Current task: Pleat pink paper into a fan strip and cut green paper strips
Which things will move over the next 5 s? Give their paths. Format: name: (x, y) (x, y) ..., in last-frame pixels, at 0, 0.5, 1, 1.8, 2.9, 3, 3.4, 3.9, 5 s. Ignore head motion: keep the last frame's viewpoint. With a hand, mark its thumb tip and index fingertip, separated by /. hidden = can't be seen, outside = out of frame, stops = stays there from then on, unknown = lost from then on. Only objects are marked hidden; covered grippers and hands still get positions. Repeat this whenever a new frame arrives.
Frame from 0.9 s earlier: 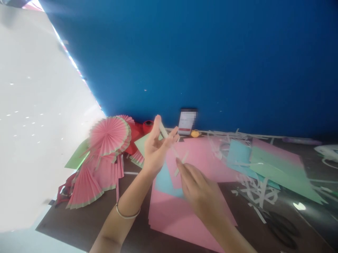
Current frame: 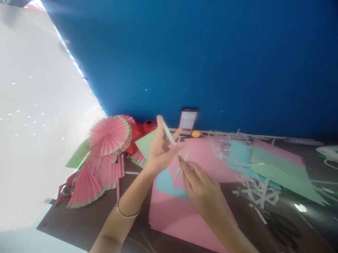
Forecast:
thin roll of double-sided tape: (189, 170) (181, 179) (184, 177) (200, 172) (207, 174) (207, 174) (205, 173) (209, 166) (211, 183)
narrow green paper strip: (168, 133) (168, 134) (166, 139) (171, 158) (166, 157) (166, 157) (163, 158) (175, 161) (162, 164)
left hand: (185, 143)/(157, 114) (179, 137)/(156, 112) (174, 137)/(145, 113) (182, 159)/(183, 162) (185, 165)/(190, 164) (186, 166)/(190, 165) (187, 166)/(190, 168) (191, 158)/(191, 163) (164, 158)/(166, 154)
right hand: (186, 173)/(178, 159) (184, 161)/(181, 157) (187, 162)/(185, 167) (201, 164)/(197, 167) (199, 165)/(194, 166) (199, 165)/(194, 167) (198, 165)/(195, 168) (210, 172)/(206, 173) (216, 183)/(214, 181)

